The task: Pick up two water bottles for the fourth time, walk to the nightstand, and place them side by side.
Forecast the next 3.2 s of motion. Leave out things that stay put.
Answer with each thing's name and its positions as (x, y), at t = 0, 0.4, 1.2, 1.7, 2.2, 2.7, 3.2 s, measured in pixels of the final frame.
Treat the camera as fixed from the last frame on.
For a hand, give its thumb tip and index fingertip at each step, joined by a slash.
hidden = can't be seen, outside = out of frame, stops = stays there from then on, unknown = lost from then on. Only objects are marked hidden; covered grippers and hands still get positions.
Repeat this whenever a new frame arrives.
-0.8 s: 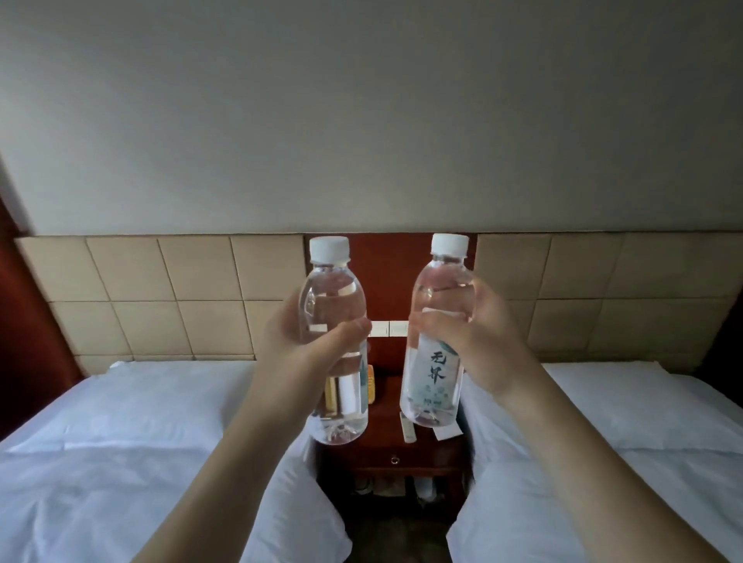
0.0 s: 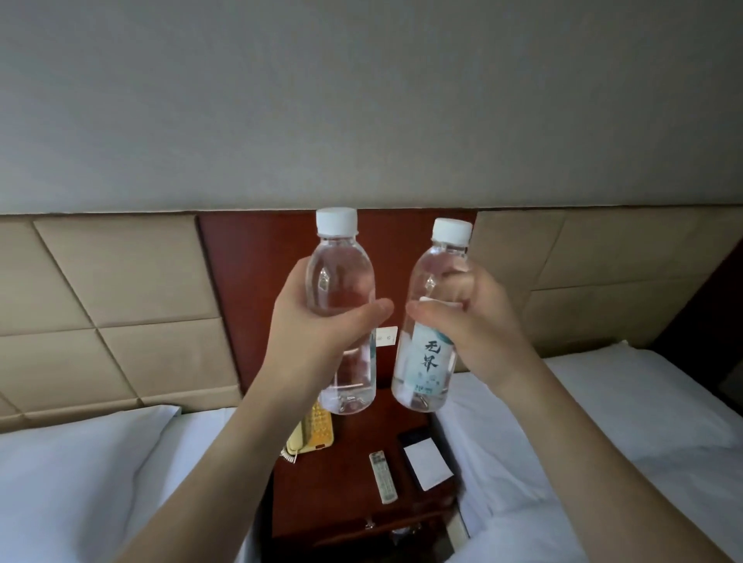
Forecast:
clear water bottle with white cap: (341, 313) (374, 270) (353, 372) (354, 399) (356, 406) (357, 389) (357, 387)
clear water bottle with white cap: (434, 318) (408, 270) (379, 372) (377, 399) (379, 407) (376, 388) (377, 384)
left hand: (389, 306)/(359, 272) (396, 274)/(374, 248) (363, 380)/(356, 360) (360, 410)/(356, 389) (364, 416)/(354, 402) (361, 405)/(358, 387) (363, 403)/(355, 386)
right hand: (408, 307)/(423, 273) (395, 265)/(399, 245) (370, 379)/(375, 361) (368, 410)/(375, 391) (371, 419)/(375, 404) (368, 405)/(369, 393) (369, 404)/(369, 389)

